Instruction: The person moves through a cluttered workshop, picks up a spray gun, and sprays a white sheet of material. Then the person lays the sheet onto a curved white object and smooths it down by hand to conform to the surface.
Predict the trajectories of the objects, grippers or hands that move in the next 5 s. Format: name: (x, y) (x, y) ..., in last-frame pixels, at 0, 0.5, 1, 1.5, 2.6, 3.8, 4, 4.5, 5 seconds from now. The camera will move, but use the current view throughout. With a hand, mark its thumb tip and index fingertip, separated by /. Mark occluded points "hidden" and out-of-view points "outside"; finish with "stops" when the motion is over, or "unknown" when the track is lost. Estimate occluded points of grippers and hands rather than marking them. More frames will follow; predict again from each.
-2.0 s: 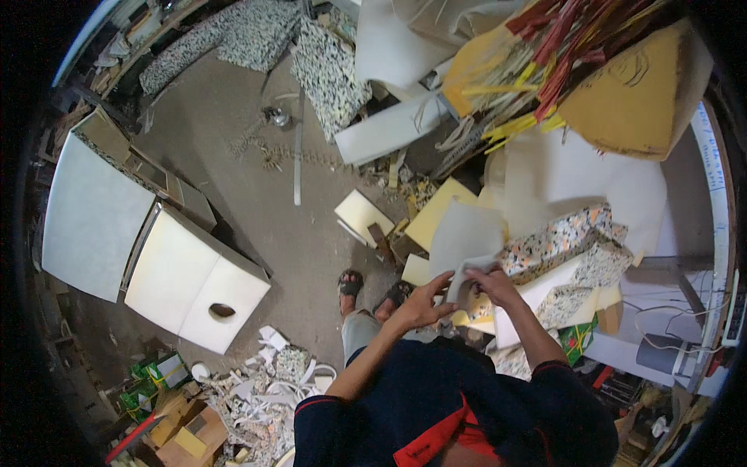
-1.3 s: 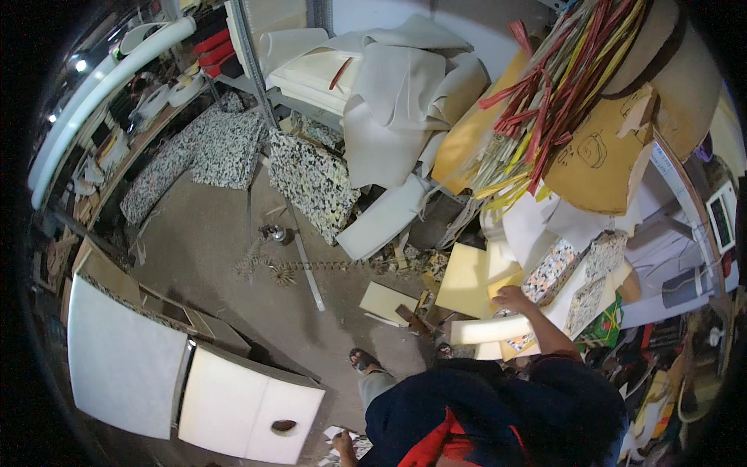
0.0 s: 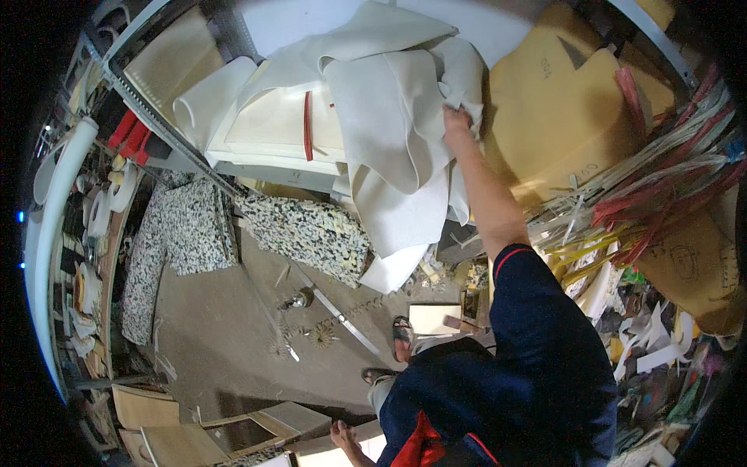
large white foam sheet: (391, 117) (442, 134) (406, 170) (387, 106) stops
long irregular white foam sheet: (333, 49) (333, 49) (333, 49) (347, 123) (215, 226) (283, 322) (274, 331) (265, 330) (250, 296)
notched white foam scrap: hidden hidden hidden (298, 236) (241, 365) stops
left hand: (339, 422)/(340, 422) (326, 349)/(322, 346) (309, 289)/(314, 280) (292, 211)/(290, 184) (192, 303)/(203, 279) (257, 337)/(265, 329) (262, 339)/(269, 330) (255, 338)/(255, 322) (228, 348)/(232, 338)
right hand: (441, 104)/(452, 106) (524, 178)/(516, 177) (423, 254)/(421, 247) (333, 216)/(336, 202) (229, 318)/(213, 305) (263, 287)/(264, 275) (262, 294)/(257, 277) (252, 318)/(255, 290) (237, 279)/(244, 259)

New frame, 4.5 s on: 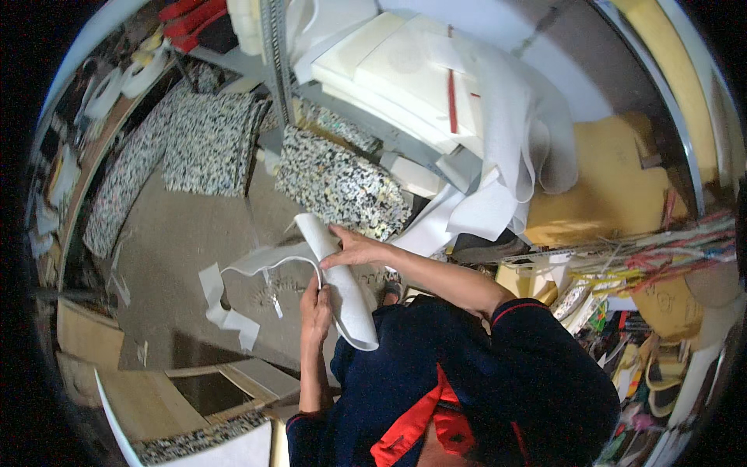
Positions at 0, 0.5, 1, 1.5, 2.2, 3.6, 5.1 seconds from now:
large white foam sheet: (519, 123) (519, 123) (519, 123) (519, 123) (519, 123) (572, 146) (519, 101)
long irregular white foam sheet: (333, 280) (331, 240) (316, 264) (366, 270) (312, 276) hidden hidden
left hand: (323, 288)/(322, 269) (267, 293)/(270, 281) (235, 309)/(231, 298) (323, 302)/(317, 293) (348, 310)/(349, 294) (335, 248)/(323, 239) (408, 22)/(403, 14)
right hand: (324, 264)/(326, 233) (346, 215)/(344, 196) (400, 250)/(394, 234) (474, 219)/(473, 206) (353, 290)/(347, 272) (634, 136)/(634, 132) (516, 54)/(523, 46)

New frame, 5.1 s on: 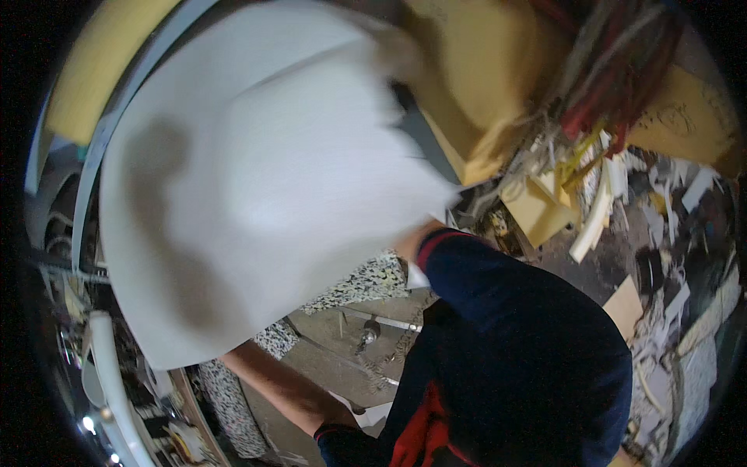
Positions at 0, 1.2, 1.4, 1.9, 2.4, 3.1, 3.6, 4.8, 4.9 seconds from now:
large white foam sheet: (268, 187) (229, 138) (259, 128) (243, 165) stops
rectangular white foam strip: (364, 208) (364, 208) (361, 207) (385, 227) (379, 347) (329, 346) (332, 305) (327, 274) (326, 269)
left hand: (171, 289)/(169, 271) (278, 136)/(261, 142) (291, 156)/(276, 155) (330, 276)/(337, 274) (327, 341)/(340, 321) (301, 395)/(305, 381) (370, 385)/(372, 377) (306, 369)/(308, 359) (310, 366)/(313, 360)
right hand: (214, 176)/(212, 152) (404, 185)/(409, 167) (368, 228)/(371, 202) (407, 252)/(402, 247) (409, 355)/(402, 359) (295, 344)/(295, 343) (265, 294)/(262, 278) (306, 294)/(296, 275) (311, 290)/(300, 270)

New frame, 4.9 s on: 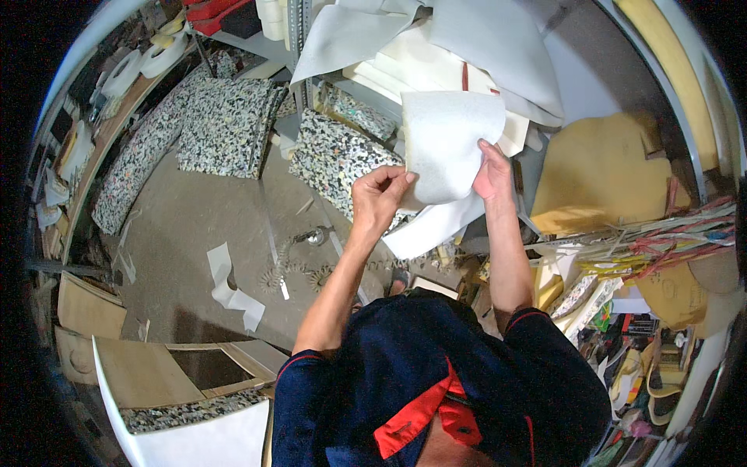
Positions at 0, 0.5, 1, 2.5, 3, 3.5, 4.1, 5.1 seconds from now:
notched white foam scrap: (230, 291) (230, 291) (230, 291) (230, 291) (230, 291) (230, 291) (230, 291) (226, 267)
rectangular white foam strip: (452, 146) (400, 183) (365, 171) (331, 285) (357, 303) (349, 336) (281, 331) (238, 285)
metal spray gun: (315, 236) (315, 236) (315, 236) (315, 236) (315, 236) (315, 236) (315, 236) (329, 228)
left hand: (410, 173)/(408, 174) (396, 199)/(388, 189) (395, 198)/(404, 182) (361, 269)/(353, 267) (353, 309)/(342, 311) (315, 342)/(319, 353) (247, 325)/(238, 317) (232, 291)/(229, 293)
right hand: (482, 140)/(473, 124) (434, 169)/(443, 158) (402, 180)/(395, 168) (390, 268)/(384, 265) (415, 289)/(417, 285) (453, 316)/(455, 316) (371, 270)/(375, 275) (323, 232)/(327, 233)

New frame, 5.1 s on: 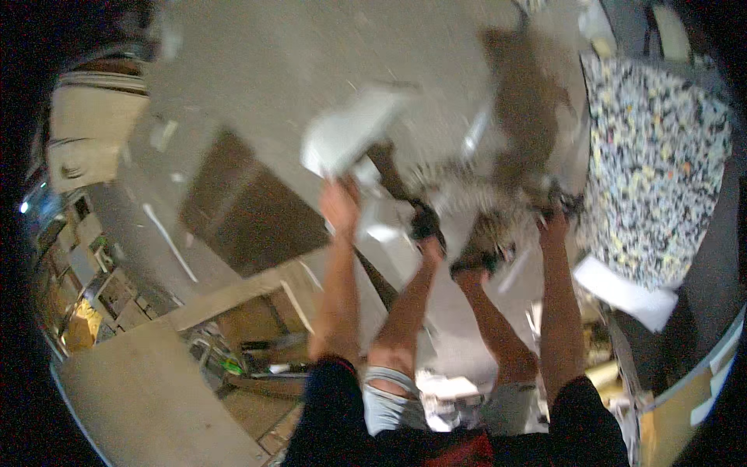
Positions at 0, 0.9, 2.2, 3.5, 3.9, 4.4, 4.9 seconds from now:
notched white foam scrap: (356, 126) (377, 349) (480, 375) (481, 361) (475, 364) (474, 355) (488, 348)
rectangular white foam strip: (364, 175) (417, 339) (563, 381) (553, 369) (551, 368) (548, 366) (556, 362)
left hand: (347, 182)/(337, 177) (430, 397)/(431, 395) (539, 396)/(543, 387) (535, 391)/(537, 379) (530, 387)/(529, 379) (530, 389)/(529, 381) (544, 387)/(544, 380)

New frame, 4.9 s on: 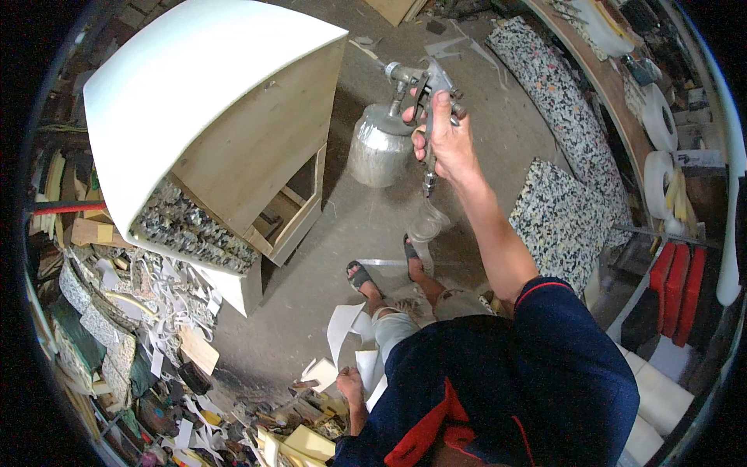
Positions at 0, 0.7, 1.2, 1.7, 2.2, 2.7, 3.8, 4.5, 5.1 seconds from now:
notched white foam scrap: (343, 327) (348, 329) (322, 333) (298, 336) (298, 347) (304, 342) (296, 344) (302, 336) (310, 339)
rectangular white foam strip: (368, 362) (374, 368) (350, 366) (334, 348) (327, 358) (326, 361) (322, 365) stops
metal spray gun: (394, 124) (397, 142) (316, 244) (253, 326) (243, 335) (226, 334) (287, 299) (327, 246) (376, 188)
left hand: (353, 368)/(349, 370) (358, 370)/(352, 370) (333, 370)/(327, 370) (319, 372)/(313, 370) (312, 379)/(307, 378) (311, 376)/(305, 374) stops
right hand: (441, 88)/(413, 99) (409, 120)/(409, 130) (343, 239)/(344, 226) (294, 339)/(271, 282) (273, 340)/(257, 299) (263, 355)/(247, 302) (287, 315)/(302, 281) (330, 246)/(343, 231) (385, 157)/(389, 165)

